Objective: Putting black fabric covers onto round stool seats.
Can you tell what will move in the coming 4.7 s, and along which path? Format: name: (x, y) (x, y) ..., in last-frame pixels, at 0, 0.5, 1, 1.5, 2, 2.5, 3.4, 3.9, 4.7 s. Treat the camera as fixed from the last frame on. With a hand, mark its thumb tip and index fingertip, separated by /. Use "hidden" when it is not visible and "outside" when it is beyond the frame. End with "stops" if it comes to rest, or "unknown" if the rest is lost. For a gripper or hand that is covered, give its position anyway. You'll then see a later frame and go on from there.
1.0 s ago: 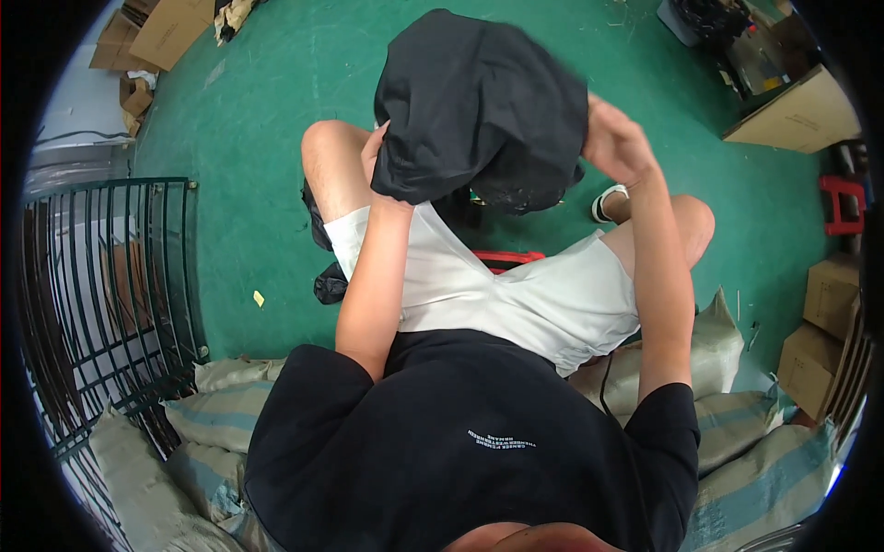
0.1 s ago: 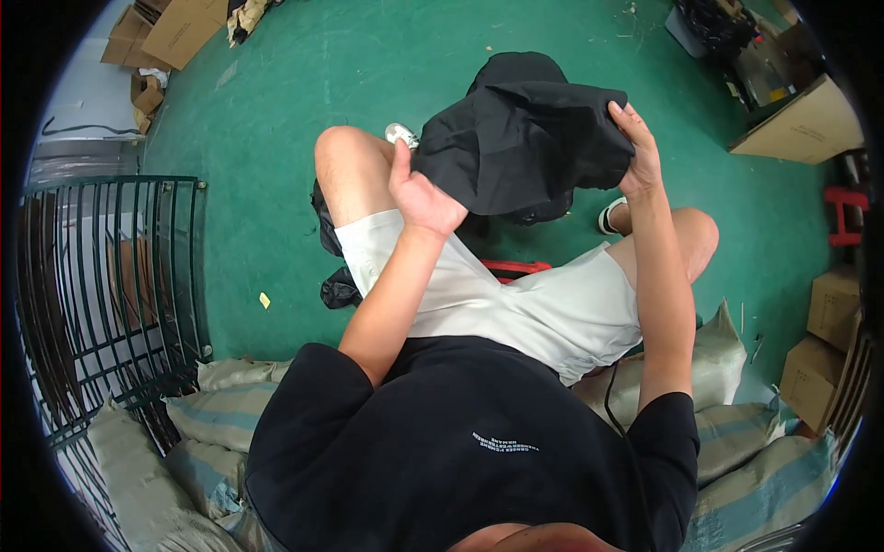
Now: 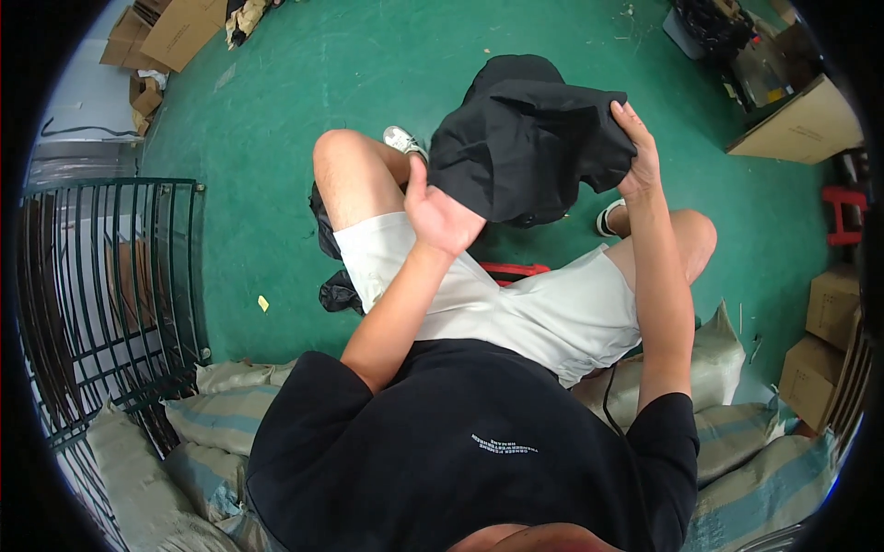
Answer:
black fabric cover: (525, 146) (533, 80) outside (517, 85) (504, 125) (491, 133) (496, 135) (480, 117) (480, 117)
left hand: (414, 154)/(476, 136) (472, 35)/(480, 31) (443, 17)/(450, 21) (474, 121)/(479, 132) (483, 150)/(482, 161) (500, 180)/(488, 183) (500, 190)/(490, 201) (509, 200)/(508, 163) (492, 236)/(488, 229)
right hand: (613, 105)/(600, 97) (611, 43)/(598, 41) (575, 27)/(568, 30) (575, 138)/(574, 143) (571, 179)/(575, 186) (569, 180)/(574, 185) (572, 190)/(573, 194) (562, 181)/(577, 170) (512, 195)/(526, 164)

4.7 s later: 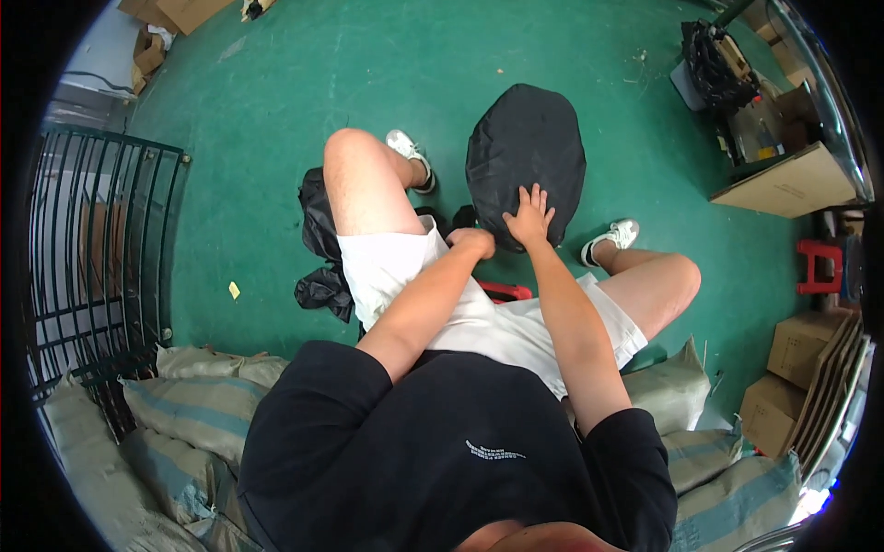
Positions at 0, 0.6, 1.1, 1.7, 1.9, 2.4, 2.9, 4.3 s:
black fabric cover: (466, 221) (452, 223) (448, 188) (497, 168) (506, 160) (513, 174) (529, 172) (552, 174)
left hand: (483, 254)/(478, 246) (462, 231)/(455, 218) (445, 178)/(441, 175) (506, 209)/(503, 205) (467, 162)/(472, 155) (470, 173)/(480, 163) (480, 172)/(484, 161) (466, 155)/(494, 152)
right hand: (507, 217)/(525, 189) (514, 224)/(526, 198) (508, 215)/(520, 195) (512, 172)/(505, 156) (525, 189)/(517, 169) (558, 179)/(563, 164) (589, 169)/(604, 153) (643, 165)/(633, 160)

